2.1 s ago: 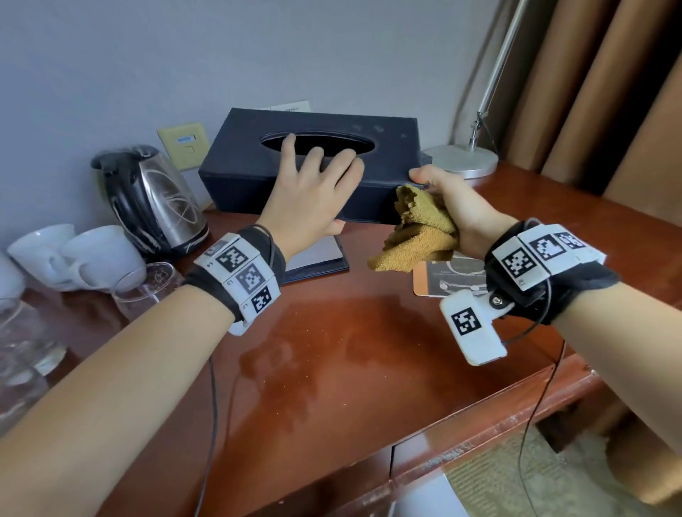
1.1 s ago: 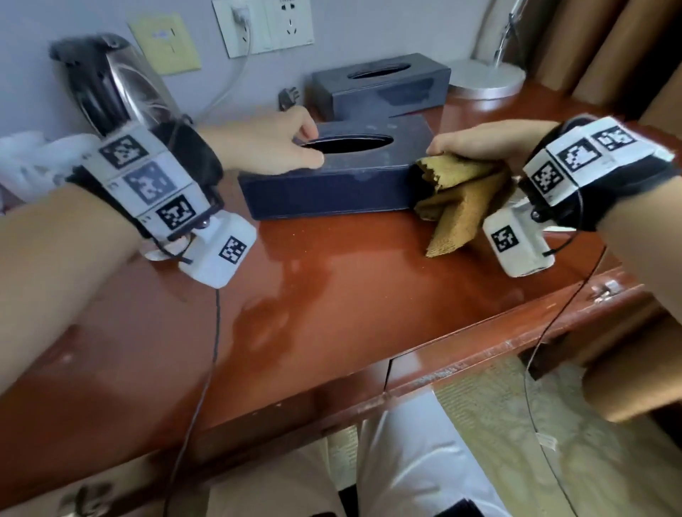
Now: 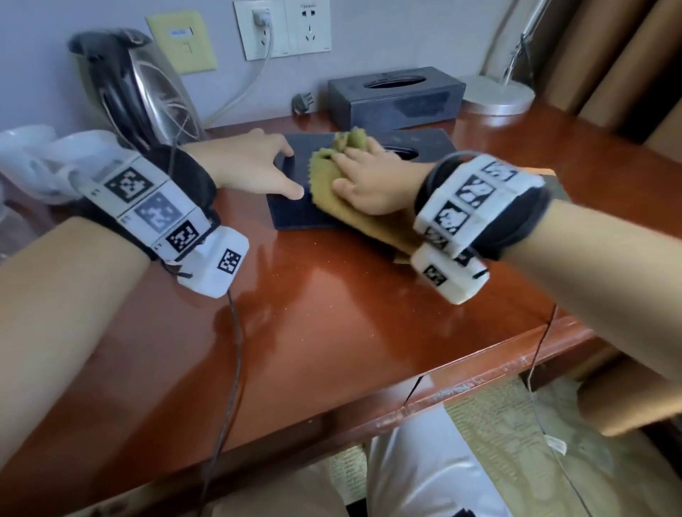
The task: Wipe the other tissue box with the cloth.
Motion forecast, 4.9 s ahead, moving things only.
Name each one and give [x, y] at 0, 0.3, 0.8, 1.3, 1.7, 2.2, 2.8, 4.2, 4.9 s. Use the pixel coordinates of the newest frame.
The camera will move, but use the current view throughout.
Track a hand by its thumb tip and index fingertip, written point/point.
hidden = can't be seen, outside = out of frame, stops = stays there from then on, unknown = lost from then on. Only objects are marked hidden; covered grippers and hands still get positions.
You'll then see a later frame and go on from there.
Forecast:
dark navy tissue box: [341, 176] [344, 180] [349, 179] [342, 187] [363, 184] [383, 175] [392, 148] [367, 124] [374, 118]
mustard yellow cloth: [346, 192] [420, 201] [441, 192] [406, 197] [486, 175] [523, 195] [480, 195] [460, 24] outside
left hand: [304, 188]/[292, 148] [300, 185]/[288, 144] [302, 192]/[291, 154] [298, 193]/[288, 150] [340, 186]/[336, 147] [366, 190]/[370, 159] [335, 104]/[348, 137] [330, 143]/[356, 106] [374, 110]/[375, 75]
right hand: [335, 180]/[339, 156] [403, 171]/[402, 155] [399, 156]/[428, 123] [373, 167]/[344, 158] [510, 104]/[461, 113] [505, 133]/[487, 141] [456, 96]/[432, 160] [474, 60]/[459, 45] [483, 35]/outside

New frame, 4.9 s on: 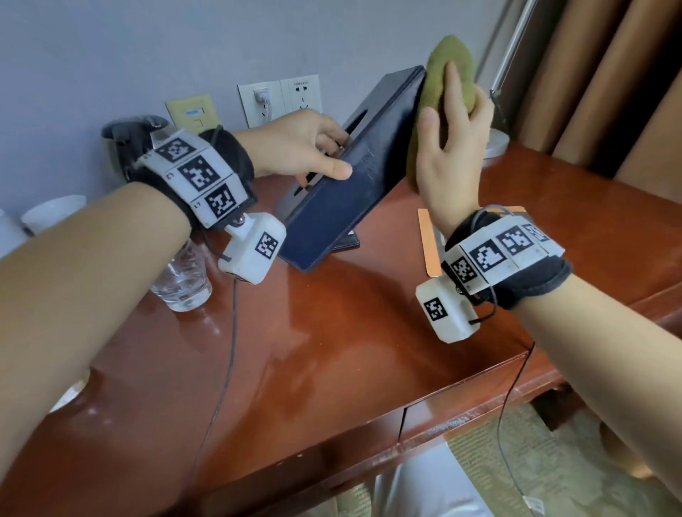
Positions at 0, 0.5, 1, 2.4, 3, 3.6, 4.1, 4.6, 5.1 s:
dark navy tissue box: [352, 176] [355, 183] [356, 168] [361, 154] [351, 155] [331, 161] [337, 175] [341, 170] [339, 163]
mustard yellow cloth: [442, 80] [414, 74] [419, 101] [443, 271] [422, 210] [374, 124] [373, 141] [377, 92] [383, 71]
left hand: [350, 170]/[350, 141] [369, 154]/[359, 137] [357, 163]/[367, 140] [334, 172]/[355, 141] [321, 184]/[339, 140] [314, 189]/[335, 147] [340, 162]/[343, 154] [340, 169]/[344, 155] [342, 168]/[343, 152]
right hand: [430, 111]/[447, 72] [402, 91]/[415, 30] [423, 51]/[423, 15] [431, 250]/[440, 251] [414, 199]/[421, 179] [385, 116]/[357, 90] [375, 158]/[367, 107] [385, 93]/[376, 56] [389, 90]/[387, 48]

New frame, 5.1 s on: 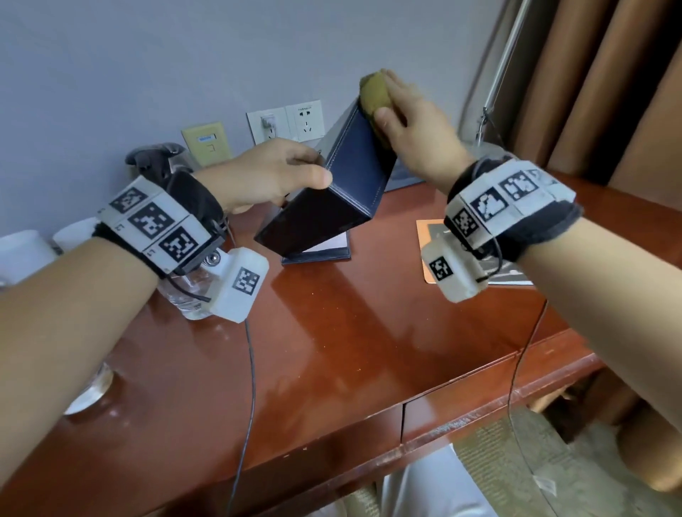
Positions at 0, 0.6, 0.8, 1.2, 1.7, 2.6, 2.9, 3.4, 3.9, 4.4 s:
dark navy tissue box: [336, 179] [322, 179] [309, 192] [280, 266] [285, 267] [289, 268] [289, 270] [278, 287] [283, 273] [274, 275]
mustard yellow cloth: [374, 98] [358, 111] [337, 130] [339, 248] [316, 238] [302, 214] [305, 241] [274, 247] [288, 233] [283, 232]
left hand: [338, 183]/[340, 169] [298, 212]/[311, 175] [281, 234]/[295, 192] [300, 209]/[293, 234] [272, 257]/[282, 261] [268, 244]/[281, 252] [277, 263]/[294, 258] [287, 287]/[294, 261] [277, 272]/[303, 253] [265, 273]/[292, 260]
right hand: [379, 114]/[377, 78] [359, 116]/[362, 84] [337, 145]/[327, 113] [328, 238]/[329, 254] [307, 244]/[303, 227] [297, 209]/[286, 197] [299, 245]/[287, 231] [269, 249]/[255, 232] [284, 236]/[273, 232] [280, 240]/[262, 224]

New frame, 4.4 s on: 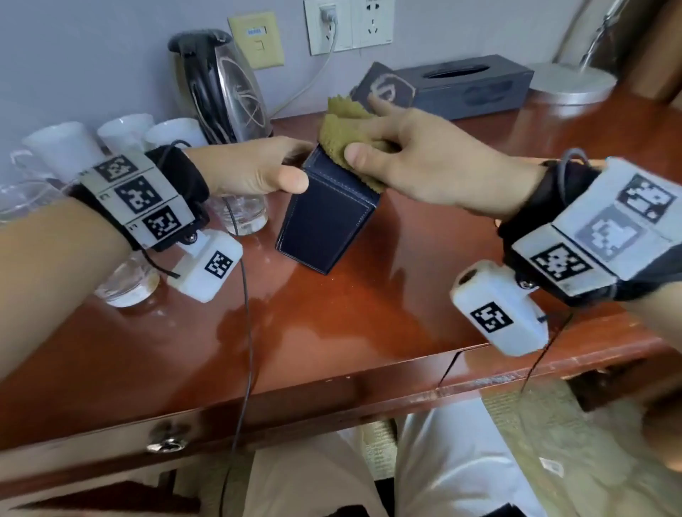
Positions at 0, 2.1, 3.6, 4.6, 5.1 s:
dark navy tissue box: [336, 190] hidden hidden [465, 25] [492, 40]
mustard yellow cloth: [350, 139] [355, 114] outside [570, 119] [573, 162]
grey menu with orange edge: [593, 182] [593, 182] [593, 182] [593, 182] [579, 200]
right hand: [347, 147]/[325, 127] [358, 128]/[349, 90] [402, 27]/outside [582, 96]/[563, 105] [543, 146]/[543, 147]

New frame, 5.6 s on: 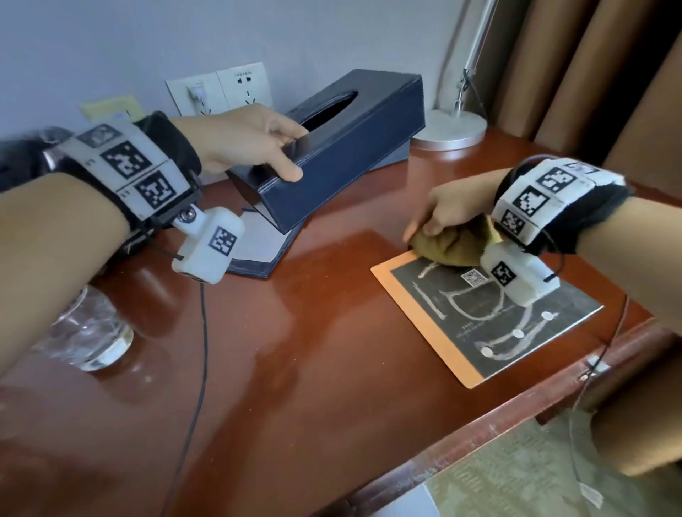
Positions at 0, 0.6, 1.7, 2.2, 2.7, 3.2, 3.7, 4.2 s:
dark navy tissue box: [336, 144] [374, 147] [379, 186] [379, 171] [377, 172] [375, 177] [372, 173] [371, 172]
mustard yellow cloth: [453, 243] [486, 178] [475, 191] [469, 186] [463, 182] [460, 185] [450, 184] [452, 180]
dark notepad holder with white paper: [259, 240] [259, 240] [259, 240] [259, 240] [271, 237] [249, 235] [235, 243] [235, 243]
left hand: [299, 177]/[320, 148] [341, 205]/[354, 143] [344, 217]/[323, 207] [339, 204]/[319, 196] [310, 226]/[299, 193] [313, 222]/[295, 197] [342, 198]/[319, 186] [326, 201]/[299, 183]
right hand: [425, 227]/[402, 235] [477, 107]/[472, 139] [452, 162]/[460, 158] unknown

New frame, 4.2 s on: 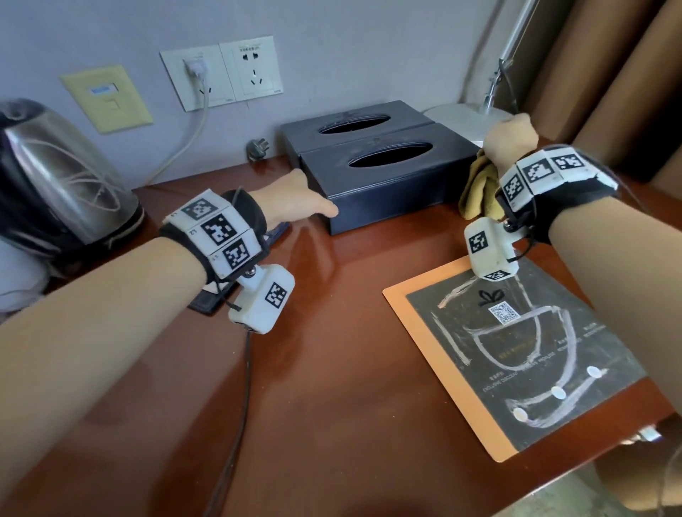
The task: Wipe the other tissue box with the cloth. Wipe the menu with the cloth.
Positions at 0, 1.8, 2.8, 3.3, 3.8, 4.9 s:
mustard yellow cloth: [480, 189] [470, 189] [327, 271] [338, 272] [344, 274] [584, 281]
grey menu with orange edge: [515, 341] [515, 341] [515, 341] [515, 341] [515, 341] [493, 314]
dark notepad holder with white paper: [229, 279] [229, 279] [181, 279] [211, 261] [233, 236] [227, 261]
left hand: [336, 205]/[306, 180] [295, 209]/[293, 179] [258, 263]/[205, 243] [249, 282]/[220, 262] [260, 262]/[233, 250] [457, 320]/[415, 266]
right hand: [501, 135]/[497, 143] [464, 144]/[471, 133] [282, 253]/[290, 248] [285, 244]/[302, 242] [301, 248]/[314, 238] [548, 235]/[538, 214]

